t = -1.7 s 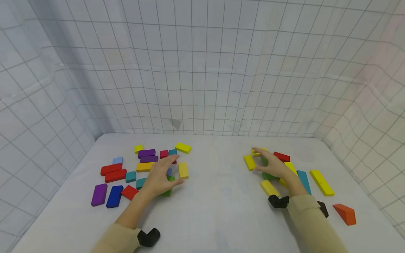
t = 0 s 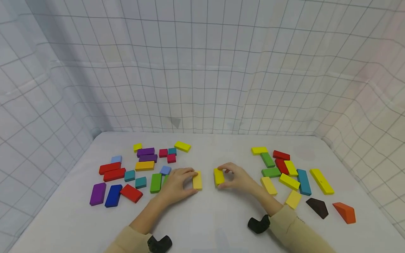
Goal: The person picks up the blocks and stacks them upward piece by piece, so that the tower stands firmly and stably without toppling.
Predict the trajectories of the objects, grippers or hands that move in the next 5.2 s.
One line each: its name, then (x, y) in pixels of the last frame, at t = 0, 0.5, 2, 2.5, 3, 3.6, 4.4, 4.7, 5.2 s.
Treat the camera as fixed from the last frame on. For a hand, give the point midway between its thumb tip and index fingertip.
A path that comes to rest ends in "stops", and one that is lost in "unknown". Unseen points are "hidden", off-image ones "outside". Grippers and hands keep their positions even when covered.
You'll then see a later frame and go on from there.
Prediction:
bright yellow rectangular block: (219, 177) (208, 184) stops
green rectangular block: (165, 181) (165, 181) (165, 181) (167, 185) (186, 177) (217, 181) (218, 184) stops
pale yellow rectangular block: (269, 186) (269, 186) (269, 186) (268, 187) (263, 184) (242, 183) (227, 184) stops
left hand: (192, 182) (193, 186) (167, 185) (164, 185) (182, 179) (212, 181) (214, 185) (213, 186) (196, 185)
right hand: (211, 177) (200, 185) (253, 181) (260, 186) (254, 184) (234, 183) (220, 185) stops

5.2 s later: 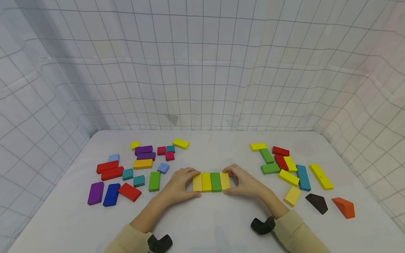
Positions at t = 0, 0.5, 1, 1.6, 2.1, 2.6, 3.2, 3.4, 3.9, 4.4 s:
green rectangular block: (270, 169) (270, 169) (270, 169) (269, 170) (227, 162) (205, 165) (201, 169) stops
right hand: (217, 182) (217, 182) (259, 167) (265, 170) (223, 163) (201, 166) (198, 168) (198, 168) (239, 145) (251, 147)

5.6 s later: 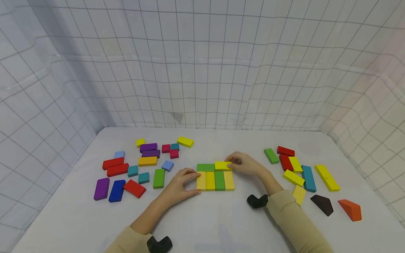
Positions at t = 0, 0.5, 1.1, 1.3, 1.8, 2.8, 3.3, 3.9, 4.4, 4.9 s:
green rectangular block: (271, 156) (271, 156) (271, 155) (271, 155) (266, 156) (215, 188) (206, 196) stops
right hand: (220, 164) (220, 166) (244, 154) (261, 157) (263, 159) (214, 188) (204, 197) (204, 197) (204, 196) (264, 176)

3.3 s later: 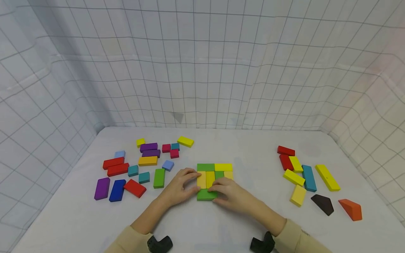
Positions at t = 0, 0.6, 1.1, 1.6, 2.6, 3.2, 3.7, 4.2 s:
pale yellow rectangular block: (298, 196) (298, 196) (298, 196) (298, 196) (277, 194) (229, 195) stops
right hand: (204, 197) (204, 196) (205, 195) (264, 176) (274, 195) (227, 197) (222, 194) (221, 194)

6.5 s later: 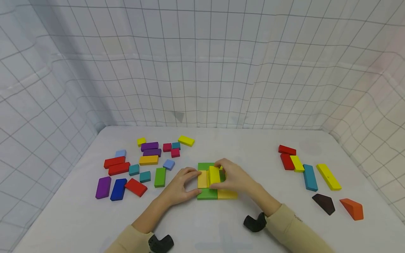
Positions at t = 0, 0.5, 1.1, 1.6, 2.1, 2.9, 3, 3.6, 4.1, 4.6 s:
bright yellow rectangular block: (297, 163) (297, 163) (297, 163) (297, 163) (297, 163) (283, 157) (270, 159) (229, 176) stops
right hand: (206, 176) (201, 178) (202, 178) (237, 163) (286, 163) (274, 158) (262, 160) (220, 177) stops

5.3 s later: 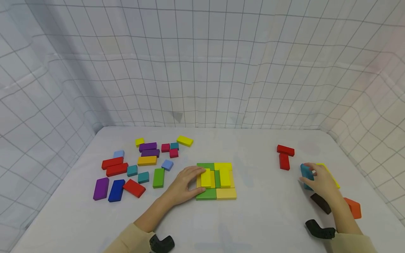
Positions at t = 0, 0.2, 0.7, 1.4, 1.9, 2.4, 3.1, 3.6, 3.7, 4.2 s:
long teal block: (306, 175) (308, 175) (306, 176) (263, 163) (220, 169) (216, 171) stops
right hand: (294, 171) (298, 178) (301, 180) (264, 166) (221, 170) (215, 171) (218, 170) (286, 157) (300, 160) (322, 180)

